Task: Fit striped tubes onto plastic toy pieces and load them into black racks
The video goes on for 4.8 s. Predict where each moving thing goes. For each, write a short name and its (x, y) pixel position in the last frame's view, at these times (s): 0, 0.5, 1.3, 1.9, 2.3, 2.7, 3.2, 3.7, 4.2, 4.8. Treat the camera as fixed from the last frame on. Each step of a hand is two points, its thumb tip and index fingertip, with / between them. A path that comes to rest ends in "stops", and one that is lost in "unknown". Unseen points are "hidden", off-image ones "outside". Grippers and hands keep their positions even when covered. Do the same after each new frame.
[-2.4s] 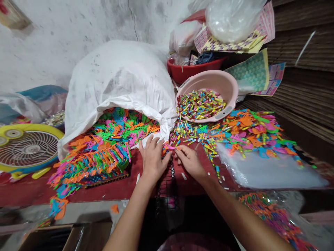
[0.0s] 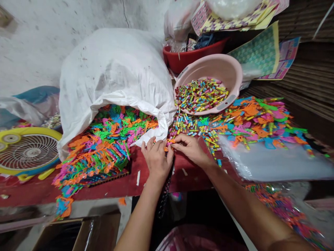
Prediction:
black plastic rack: (163, 183) (162, 185) (163, 184) (162, 184) (161, 180) (161, 177) (175, 167) stops
orange and blue toy pieces: hidden hidden hidden hidden hidden hidden hidden (225, 130) (203, 144) (160, 175)
left hand: (170, 147)/(168, 142) (170, 149)/(168, 137) (166, 151)/(167, 141) (152, 170)/(148, 166) (156, 173)/(155, 170) (154, 174)/(155, 169) (169, 172)/(167, 169) (174, 174)/(173, 171) (179, 172)/(181, 167) (163, 177)/(163, 170)
right hand: (173, 144)/(174, 146) (172, 144)/(168, 145) (173, 151)/(168, 151) (174, 160)/(174, 159) (171, 155)/(173, 159) (171, 157)/(172, 160) (232, 133)/(232, 131) (226, 132)/(230, 129) (214, 141)/(214, 137) (170, 176)/(167, 174)

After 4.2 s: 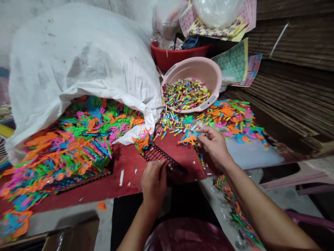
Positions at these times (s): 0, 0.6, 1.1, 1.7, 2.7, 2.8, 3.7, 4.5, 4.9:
black plastic rack: (163, 160) (162, 160) (164, 161) (165, 159) (168, 162) (169, 162) (163, 160) (159, 161) (156, 159)
orange and blue toy pieces: (188, 139) (147, 171) (135, 149) (141, 147) stops
pink toy piece: hidden hidden hidden hidden hidden hidden (216, 126) (184, 137) (167, 144)
left hand: (165, 167)/(167, 162) (149, 173)/(150, 166) (142, 156)/(136, 158) (145, 155)/(139, 157) (148, 154)/(143, 159) (148, 155)/(143, 160) (179, 160)/(181, 154) (163, 158)/(168, 155) (160, 156)/(162, 153)
right hand: (198, 136)/(198, 133) (157, 171)/(154, 170) (170, 152)/(168, 150) (173, 155)/(171, 152) (173, 156)/(170, 153) (178, 155)/(175, 151) (221, 129)/(218, 124) (164, 152)/(161, 146) (162, 153)/(160, 151)

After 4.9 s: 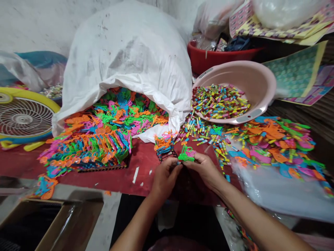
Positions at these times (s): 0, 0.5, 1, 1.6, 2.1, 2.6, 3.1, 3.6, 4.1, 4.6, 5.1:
black plastic rack: (176, 167) (173, 170) (165, 176) (163, 178) (164, 179) (164, 177) (168, 178) (169, 180) (157, 184) (157, 183) (157, 180)
green toy piece with striped tube: (185, 155) (188, 150) (198, 147) hidden hidden hidden (202, 148) stops
pink toy piece: (191, 153) (196, 151) (183, 146) (166, 139) (168, 139) (168, 139) hidden hidden hidden hidden hidden
left hand: (182, 165)/(183, 163) (179, 171)/(180, 166) (164, 177)/(169, 172) (175, 170)/(172, 159) (175, 169)/(171, 157) (174, 169)/(169, 152) (170, 151)/(167, 142) (172, 145)/(170, 142) (166, 149)/(167, 146) (173, 151)/(168, 140) (170, 145)/(169, 141)
right hand: (184, 163)/(182, 159) (188, 154)/(188, 153) (201, 143)/(200, 134) (170, 142)/(166, 141) (176, 143)/(172, 143) (179, 145)/(175, 135) (174, 152)/(172, 149) (174, 149)/(173, 149) (171, 155)/(172, 155) (173, 149)/(168, 146) (172, 151)/(169, 150)

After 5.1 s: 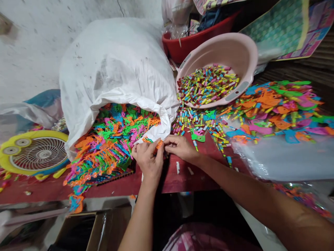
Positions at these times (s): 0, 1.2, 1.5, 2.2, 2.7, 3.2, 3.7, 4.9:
black plastic rack: (157, 178) (156, 179) (156, 180) (158, 174) (172, 173) (173, 171) (170, 172) (170, 172)
green toy piece with striped tube: (197, 137) (197, 137) (197, 137) (197, 137) (197, 137) (195, 138) (195, 145) (188, 158)
left hand: (161, 144)/(160, 140) (162, 150)/(158, 145) (160, 151)/(159, 146) (158, 175)/(157, 168) (173, 175)/(171, 169) (173, 175)/(170, 167) (185, 169)/(186, 161) (181, 169)/(187, 166)
right hand: (166, 148)/(163, 148) (165, 148)/(160, 146) (164, 147)/(160, 148) (185, 160)/(180, 158) (174, 151)/(174, 152) (203, 141)/(198, 138) (200, 149)/(197, 144) (185, 163)/(185, 160)

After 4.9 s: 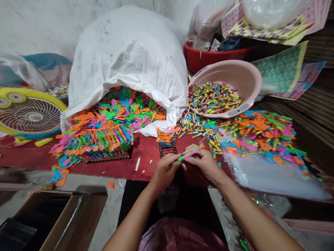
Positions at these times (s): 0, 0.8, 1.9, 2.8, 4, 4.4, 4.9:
black plastic rack: (169, 162) (168, 164) (165, 166) (163, 167) (162, 169) (164, 166) (169, 162)
green toy piece with striped tube: (188, 153) (181, 141) (177, 144) (181, 148) (175, 147) (172, 147) hidden
left hand: (181, 161)/(186, 160) (173, 166)/(174, 161) (170, 170)/(172, 163) (168, 172)/(171, 165) (167, 172)/(171, 167) (167, 168)/(170, 164) (176, 142)/(175, 134)
right hand: (186, 157)/(185, 155) (179, 146)/(182, 151) (176, 149)/(183, 158) (179, 155)/(179, 156) (174, 153)/(178, 158) (174, 152)/(177, 156) (174, 150)/(176, 151)

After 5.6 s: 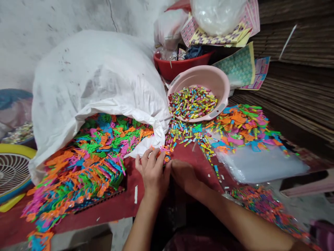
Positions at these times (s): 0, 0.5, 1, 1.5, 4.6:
black plastic rack: (168, 187) (164, 189) (181, 181) (187, 185) hidden
left hand: (169, 161)/(167, 152) (156, 174)/(155, 169) (170, 181)/(170, 179) (165, 174)/(164, 168) unknown
right hand: (169, 166)/(169, 170) (177, 170)/(173, 163) (180, 162)/(176, 154) (177, 153)/(168, 150) unknown

